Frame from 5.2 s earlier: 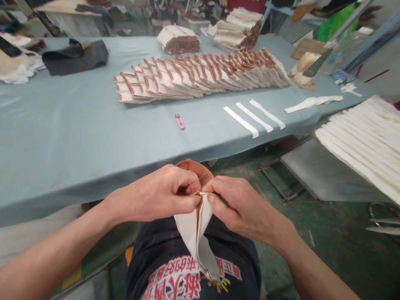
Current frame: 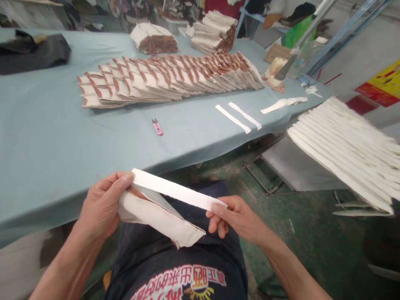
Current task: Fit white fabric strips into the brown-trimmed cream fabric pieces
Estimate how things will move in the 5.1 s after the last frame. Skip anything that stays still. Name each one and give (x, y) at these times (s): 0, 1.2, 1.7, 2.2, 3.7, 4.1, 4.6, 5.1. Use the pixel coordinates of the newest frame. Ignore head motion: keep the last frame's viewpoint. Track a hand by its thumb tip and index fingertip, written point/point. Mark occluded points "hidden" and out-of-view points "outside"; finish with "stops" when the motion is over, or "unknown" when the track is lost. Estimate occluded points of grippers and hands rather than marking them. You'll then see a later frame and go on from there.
brown-trimmed cream fabric piece: (157, 217) (160, 227) (154, 233) (151, 227) (155, 222) (157, 220) (163, 220) (169, 227)
white fabric strip: (179, 192) (176, 210) (175, 227) (178, 218) (176, 212) (178, 211) (177, 231) (180, 230)
left hand: (137, 173)/(133, 185) (154, 192)/(161, 192) (158, 213)/(152, 224) (161, 209)/(163, 219) (160, 207)/(158, 220) (162, 207)/(162, 213) (166, 217)/(162, 217) (164, 217)/(164, 216)
right hand: (211, 205)/(207, 220) (167, 198)/(176, 211) (167, 214)/(174, 226) (169, 214)/(178, 225) (167, 209)/(178, 219) (167, 208)/(178, 217) (166, 209)/(180, 221) (176, 200)/(185, 215)

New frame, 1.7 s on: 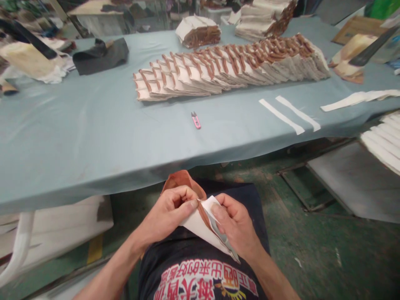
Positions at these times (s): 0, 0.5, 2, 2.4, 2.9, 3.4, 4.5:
brown-trimmed cream fabric piece: (197, 218) (195, 212) (197, 208) (199, 207) (204, 208) (211, 217) (218, 228)
white fabric strip: (216, 218) (219, 210) (217, 204) (218, 203) (219, 222) (222, 222) (230, 247)
left hand: (202, 201)/(194, 210) (207, 198)/(206, 208) (203, 195)/(200, 208) (206, 196)/(204, 202) (208, 206)/(205, 206) (209, 206)/(208, 204) (212, 211)/(213, 207)
right hand: (210, 204)/(212, 217) (211, 204)/(218, 217) (209, 199)/(218, 211) (208, 197)/(217, 209) (208, 199)/(220, 213) (218, 192)/(225, 208) (225, 215)/(239, 216)

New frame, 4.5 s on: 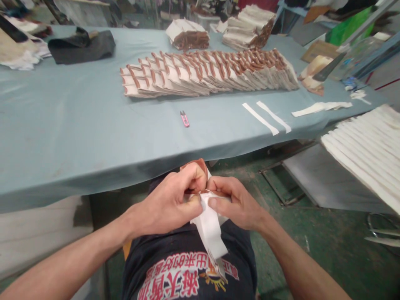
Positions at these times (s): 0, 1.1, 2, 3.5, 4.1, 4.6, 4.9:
brown-trimmed cream fabric piece: (201, 212) (209, 206) (212, 201) (200, 209) (201, 214) (200, 207) (193, 199)
white fabric strip: (211, 227) (221, 228) (223, 222) (214, 239) (215, 228) (212, 212) (206, 195)
left hand: (197, 198)/(198, 194) (213, 203)/(213, 211) (207, 195)/(214, 201) (214, 215)/(191, 222) (210, 202)/(188, 211) (207, 193)/(183, 202) (195, 182)/(178, 197)
right hand: (208, 201)/(220, 202) (219, 205)/(227, 208) (219, 198)/(230, 204) (212, 210)/(216, 221) (210, 194)/(213, 204) (208, 188)/(204, 182) (205, 198)/(212, 209)

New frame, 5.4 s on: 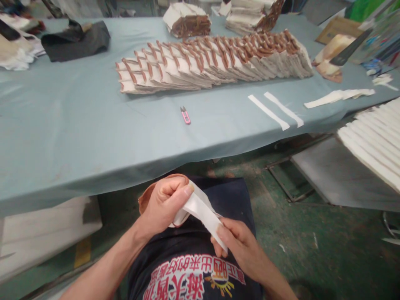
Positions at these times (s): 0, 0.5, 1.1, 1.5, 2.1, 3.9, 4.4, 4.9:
brown-trimmed cream fabric piece: (184, 208) (199, 229) (198, 228) (206, 229) (219, 235) hidden hidden (245, 208)
white fabric strip: (205, 215) (226, 260) (220, 282) (228, 265) (246, 272) hidden hidden (293, 198)
left hand: (196, 187)/(175, 206) (215, 223)/(196, 240) (217, 231)/(176, 247) (212, 215)/(188, 236) (225, 243)/(213, 262) unknown
right hand: (219, 226)/(219, 248) (230, 219)/(202, 190) (204, 219)/(221, 226) (205, 206)/(219, 216) (222, 216)/(227, 224) unknown

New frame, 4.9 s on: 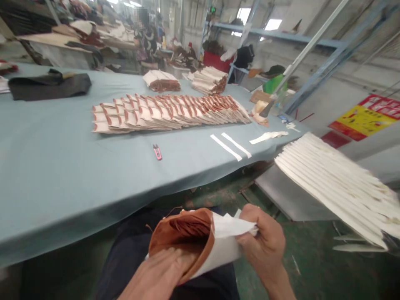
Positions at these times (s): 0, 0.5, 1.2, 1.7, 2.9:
brown-trimmed cream fabric piece: (200, 242) (168, 251) (147, 263) (129, 283) (148, 269)
white fabric strip: (233, 225) (188, 237) (152, 258) (164, 268) outside
left hand: outside/(196, 261) (141, 234)/(154, 270) (124, 251)/(121, 278) (128, 283)/(126, 295) (144, 276)/outside
right hand: (230, 226)/(242, 237) (182, 246)/(201, 242) (143, 273)/(165, 276) (159, 298)/(164, 237) (144, 280)/(166, 290)

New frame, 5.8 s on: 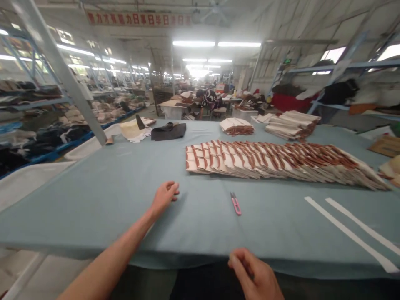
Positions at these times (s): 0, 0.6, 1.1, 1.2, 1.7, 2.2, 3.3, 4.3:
brown-trimmed cream fabric piece: (195, 159) (189, 164) (183, 244) (184, 269) hidden outside outside outside
left hand: (178, 182)/(177, 183) (177, 158)/(177, 159) (185, 254)/(186, 258) outside outside outside outside outside
right hand: (231, 249)/(232, 263) (225, 232)/(224, 242) (215, 261)/(224, 239) (223, 292)/(223, 273) unknown

